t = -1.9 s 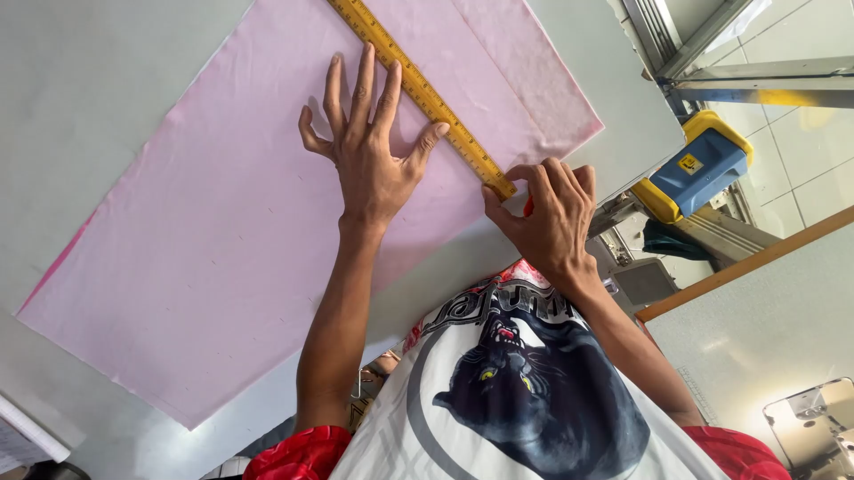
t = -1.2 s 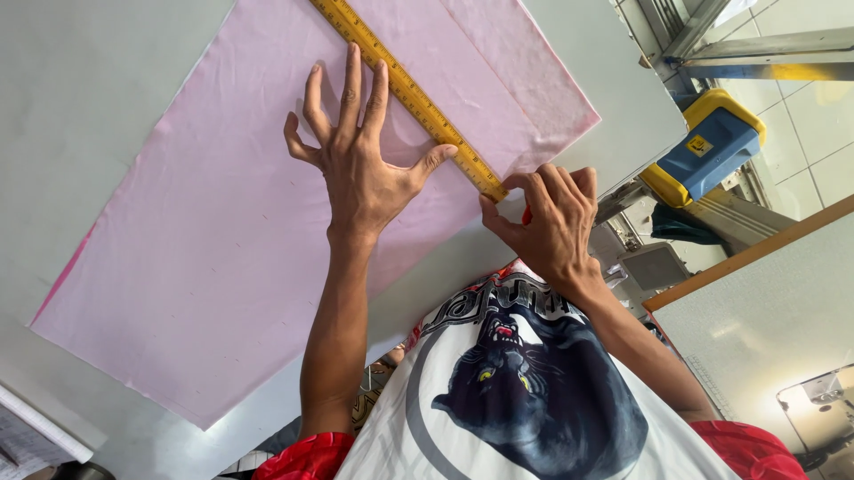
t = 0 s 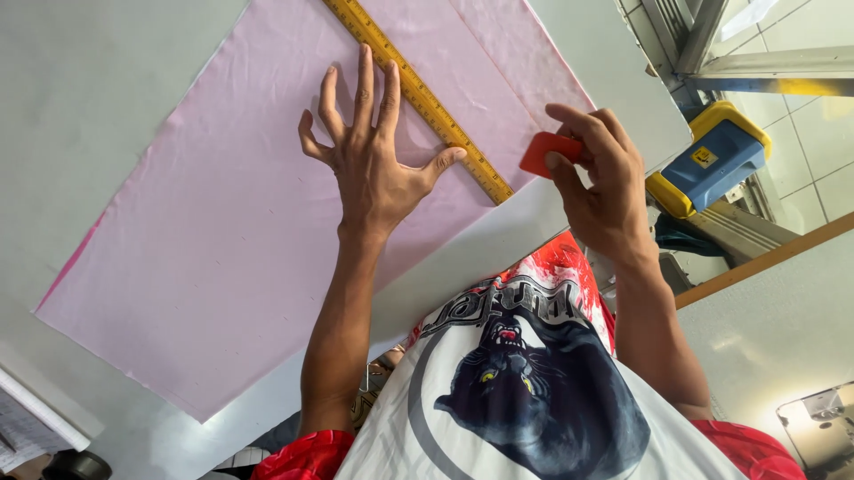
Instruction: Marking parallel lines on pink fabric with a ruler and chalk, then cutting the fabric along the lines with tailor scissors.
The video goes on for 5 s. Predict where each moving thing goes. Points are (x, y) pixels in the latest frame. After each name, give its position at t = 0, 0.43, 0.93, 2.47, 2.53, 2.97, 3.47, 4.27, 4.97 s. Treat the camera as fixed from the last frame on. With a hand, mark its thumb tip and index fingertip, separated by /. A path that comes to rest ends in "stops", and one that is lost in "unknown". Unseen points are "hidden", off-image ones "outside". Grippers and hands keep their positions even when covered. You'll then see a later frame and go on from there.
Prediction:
yellow wooden ruler: (414, 91) (415, 88) (414, 89) (421, 98) (422, 98) (423, 102) (419, 101) (368, 133) (372, 136)
red tailor's chalk: (547, 155) (504, 204) (505, 206) hidden hidden (579, 226) hidden hidden (483, 240)
left hand: (467, 147)/(390, 64) (464, 149)/(388, 63) (466, 150)/(388, 63) (463, 154)/(388, 65) (463, 155)/(388, 67) (463, 153)/(386, 63) (423, 168)/(353, 105) (403, 175)/(357, 123) (409, 176)/(364, 124)
right hand: (550, 151)/(549, 110) (523, 201)/(486, 189) (520, 203)/(486, 189) outside/(415, 1) outside/(418, 13) (596, 230)/(568, 218) (483, 202)/(506, 189) (441, 224)/(461, 219) (449, 218)/(465, 225)

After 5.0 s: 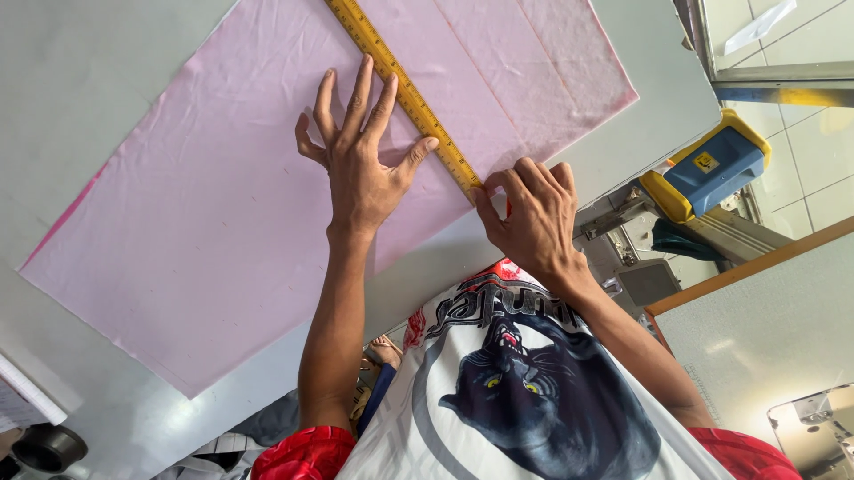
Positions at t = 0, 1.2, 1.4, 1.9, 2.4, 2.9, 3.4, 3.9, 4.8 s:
yellow wooden ruler: (404, 91) (411, 97) (401, 97) (401, 92) (403, 94) (412, 104) (402, 107) (358, 118) (353, 132)
red tailor's chalk: (508, 208) (527, 146) (462, 85) (477, 133) (490, 171) (502, 208) (494, 201) (452, 221) (446, 233)
left hand: (439, 137)/(395, 79) (443, 134)/(395, 80) (431, 134)/(392, 82) (432, 143)/(389, 84) (430, 139)/(387, 82) (431, 143)/(387, 83) (418, 155)/(371, 92) (373, 155)/(340, 117) (381, 172)/(345, 122)
right hand: (475, 184)/(491, 191) (533, 133)/(518, 93) (480, 63)/(473, 39) unknown

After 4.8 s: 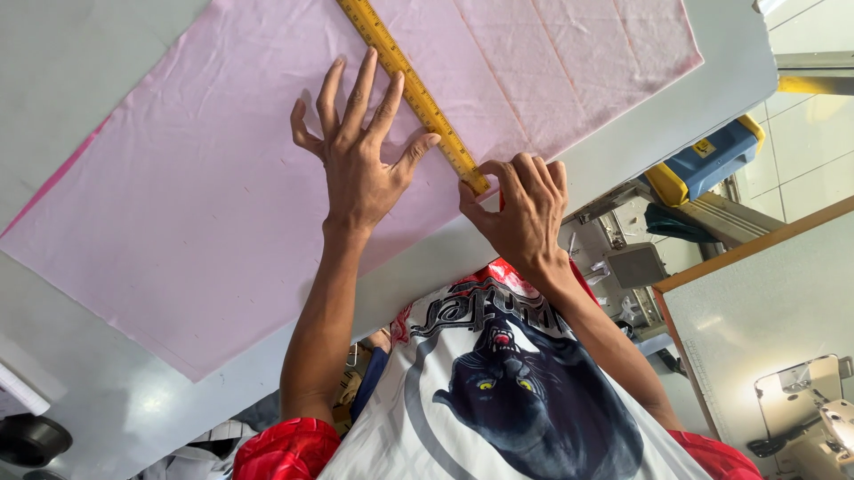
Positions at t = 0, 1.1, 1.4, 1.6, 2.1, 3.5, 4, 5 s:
red tailor's chalk: (502, 201) (516, 214) (515, 215) (516, 216) hidden hidden hidden (505, 197)
left hand: (439, 132)/(403, 74) (462, 147)/(410, 75) (462, 147)/(409, 75) (462, 147)/(409, 74) (463, 146)/(410, 75) (452, 157)/(395, 77) (452, 157)/(395, 77) (444, 160)/(389, 82)
right hand: (468, 178)/(485, 173) (479, 189)/(499, 190) (477, 189)/(497, 191) (476, 190)/(497, 190) (486, 183)/(479, 180) outside/(409, 7) (409, 4)/(397, 12) (464, 196)/(487, 182)

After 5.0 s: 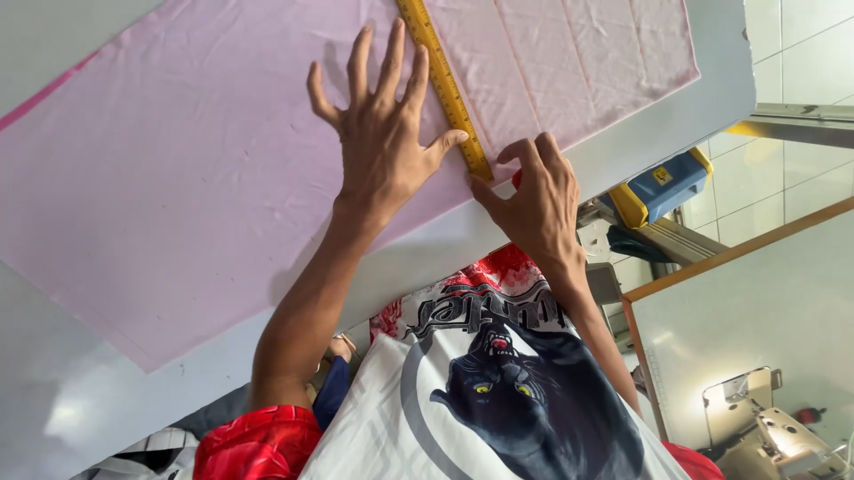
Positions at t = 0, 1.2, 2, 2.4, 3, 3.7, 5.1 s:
yellow wooden ruler: (440, 73) (390, 98) stops
red tailor's chalk: (518, 179) (473, 222) (474, 223) (473, 223) (474, 224) (475, 225) hidden
left hand: (459, 138)/(418, 48) (415, 140)/(385, 90) (420, 144)/(385, 85) (419, 143)/(386, 83) (425, 146)/(387, 84) (424, 158)/(388, 85) (419, 168)/(378, 90)
right hand: (477, 175)/(501, 163) (437, 194)/(456, 200) stops

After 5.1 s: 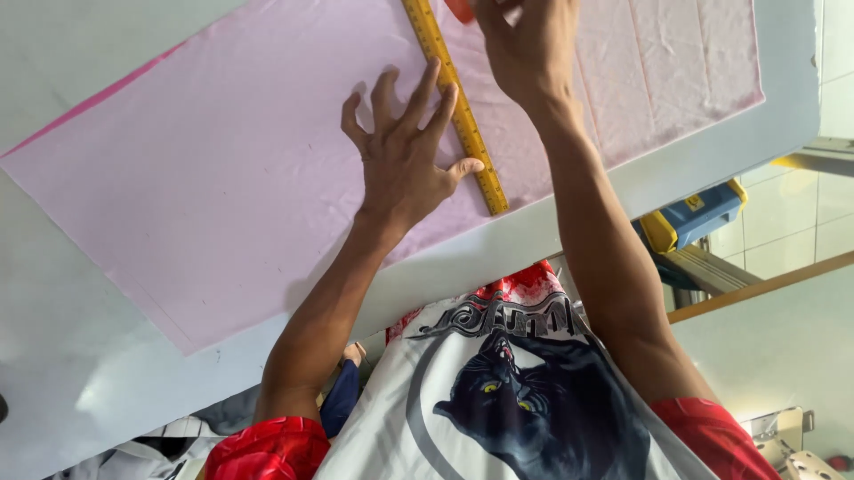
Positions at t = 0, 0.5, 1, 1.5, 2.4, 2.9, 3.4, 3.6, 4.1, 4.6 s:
yellow wooden ruler: (456, 103) (456, 105) (456, 109) (460, 110) (394, 126) (407, 123) stops
red tailor's chalk: hidden hidden (443, 24) (580, 242) (483, 227) hidden hidden hidden hidden hidden
left hand: (477, 169)/(450, 90) (479, 170)/(447, 91) (477, 169)/(447, 91) (480, 167)/(450, 88) (406, 165)/(374, 119) (434, 170)/(403, 104) (434, 172)/(393, 103) (435, 171)/(394, 103) (435, 171)/(394, 103) (433, 183)/(393, 103)

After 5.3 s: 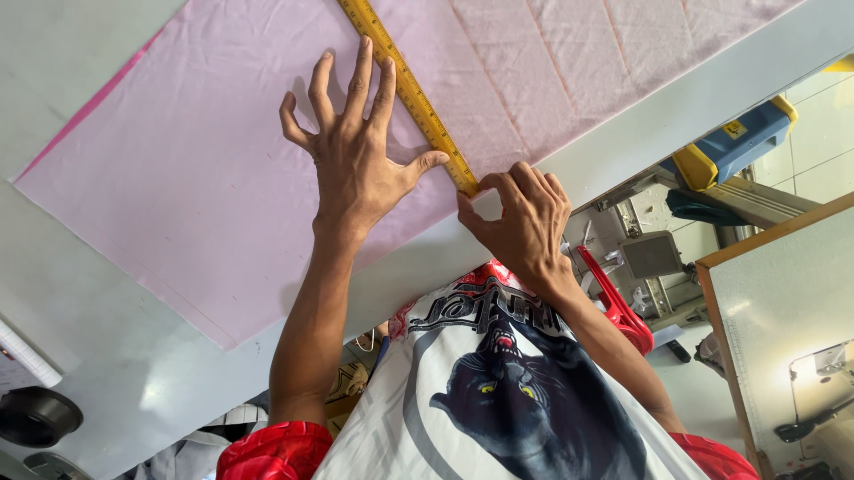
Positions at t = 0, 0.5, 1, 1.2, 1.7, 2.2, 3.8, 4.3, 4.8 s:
red tailor's chalk: hidden hidden hidden hidden hidden hidden hidden outside (528, 207)

